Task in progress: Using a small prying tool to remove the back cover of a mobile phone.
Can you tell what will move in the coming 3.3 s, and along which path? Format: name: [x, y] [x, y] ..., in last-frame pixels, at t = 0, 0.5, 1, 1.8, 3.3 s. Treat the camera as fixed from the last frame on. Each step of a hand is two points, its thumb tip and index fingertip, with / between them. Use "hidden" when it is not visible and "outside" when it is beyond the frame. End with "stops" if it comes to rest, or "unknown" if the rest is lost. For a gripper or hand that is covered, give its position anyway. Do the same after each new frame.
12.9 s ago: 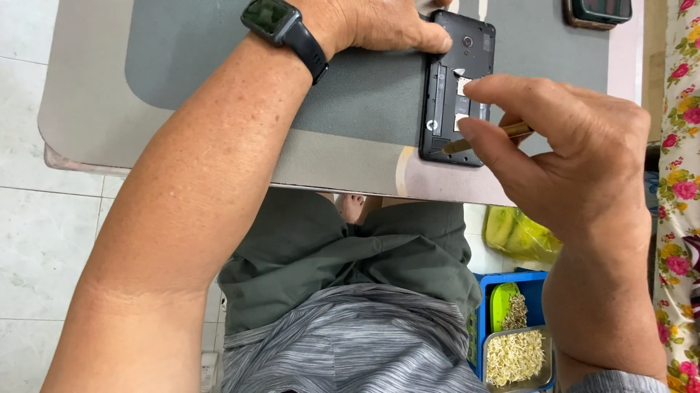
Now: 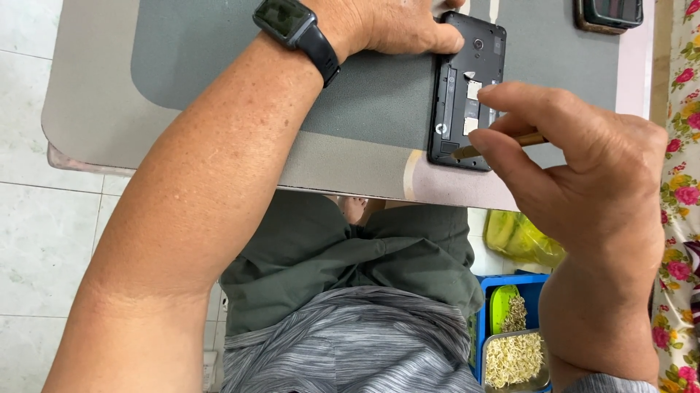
thin brass-colored screwdriver tool: [503, 144] [497, 142] [492, 139] [504, 141] [528, 155]
right hand: [479, 126]/[489, 100] [484, 122]/[477, 111] [486, 140]/[467, 108] [463, 132]/[474, 110] [504, 134]/[508, 121]

